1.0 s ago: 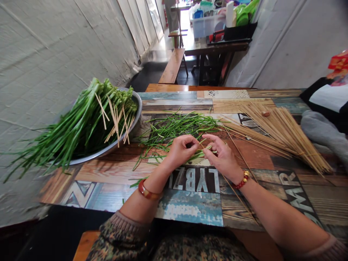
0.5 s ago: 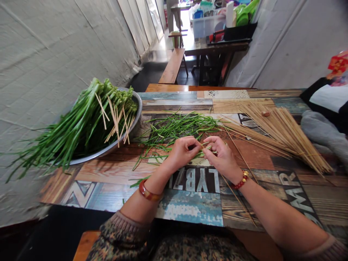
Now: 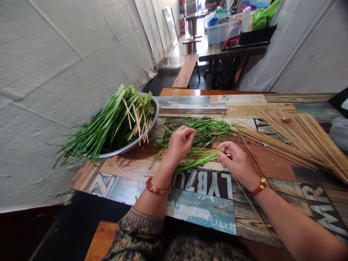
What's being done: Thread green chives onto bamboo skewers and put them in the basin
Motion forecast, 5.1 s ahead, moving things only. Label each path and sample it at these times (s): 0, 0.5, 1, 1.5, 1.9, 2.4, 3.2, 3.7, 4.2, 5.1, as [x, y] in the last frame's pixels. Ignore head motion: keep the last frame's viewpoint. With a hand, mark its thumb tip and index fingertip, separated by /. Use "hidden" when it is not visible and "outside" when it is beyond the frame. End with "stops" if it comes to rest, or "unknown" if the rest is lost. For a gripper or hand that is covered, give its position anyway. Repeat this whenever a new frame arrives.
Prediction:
small bunch of green chives: [196, 161] [194, 161] [194, 160] [192, 162] [195, 160] [204, 159] stops
single green chive stalk: hidden [175, 149] [179, 146] [166, 133] [181, 141] [199, 149] [201, 153] stops
left hand: [194, 133]/[197, 135] [176, 139]/[176, 141] [188, 136]/[190, 136] [160, 120]/[160, 117] [188, 132]/[190, 129] [212, 143]/[210, 143] [214, 146]/[213, 148] stops

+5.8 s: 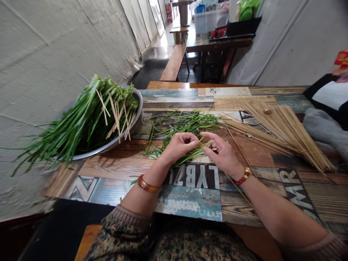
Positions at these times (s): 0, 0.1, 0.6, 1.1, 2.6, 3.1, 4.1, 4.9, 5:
bamboo skewer: [228, 179] [228, 179] [228, 179] [228, 179] [229, 180] [229, 180] [223, 179] [219, 177] [219, 177]
small bunch of green chives: [189, 155] [189, 155] [189, 155] [189, 155] [189, 156] [190, 153] [186, 154] [179, 160] [178, 160]
left hand: [201, 143]/[198, 146] [201, 142]/[198, 146] [201, 141]/[199, 144] [201, 141]/[199, 144] [203, 144]/[199, 147] [202, 142]/[202, 150] [203, 147]/[200, 156] [149, 129]/[152, 132] [148, 129]/[150, 131]
right hand: [204, 148]/[201, 135] [204, 147]/[201, 137] [204, 148]/[201, 137] [203, 147]/[201, 144] [203, 147]/[203, 142] [204, 145]/[204, 139] [203, 146]/[202, 137] [202, 145]/[200, 143] [202, 146]/[200, 143]

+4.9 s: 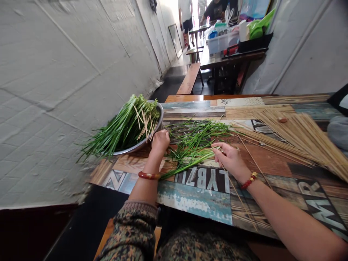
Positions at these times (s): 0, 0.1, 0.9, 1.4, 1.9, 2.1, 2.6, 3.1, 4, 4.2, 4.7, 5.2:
bamboo skewer: [229, 179] [229, 180] [233, 186] stops
small bunch of green chives: [192, 161] [191, 161] [191, 162] [191, 161] [191, 162] [191, 162] [191, 161] [193, 160] [198, 157] [197, 157] [189, 161] [189, 161]
single green chive stalk: hidden hidden hidden hidden hidden hidden hidden hidden hidden [210, 130] [186, 136] [187, 138]
left hand: [168, 134]/[170, 136] [167, 134]/[168, 136] [174, 127]/[174, 127] [196, 130]/[198, 129] [188, 136]/[189, 135] [191, 146]/[193, 144] [173, 129]/[174, 126] [192, 141]/[194, 136] [211, 136]/[213, 136] [207, 134]/[209, 135] [191, 127]/[191, 127] [189, 130]/[189, 128]

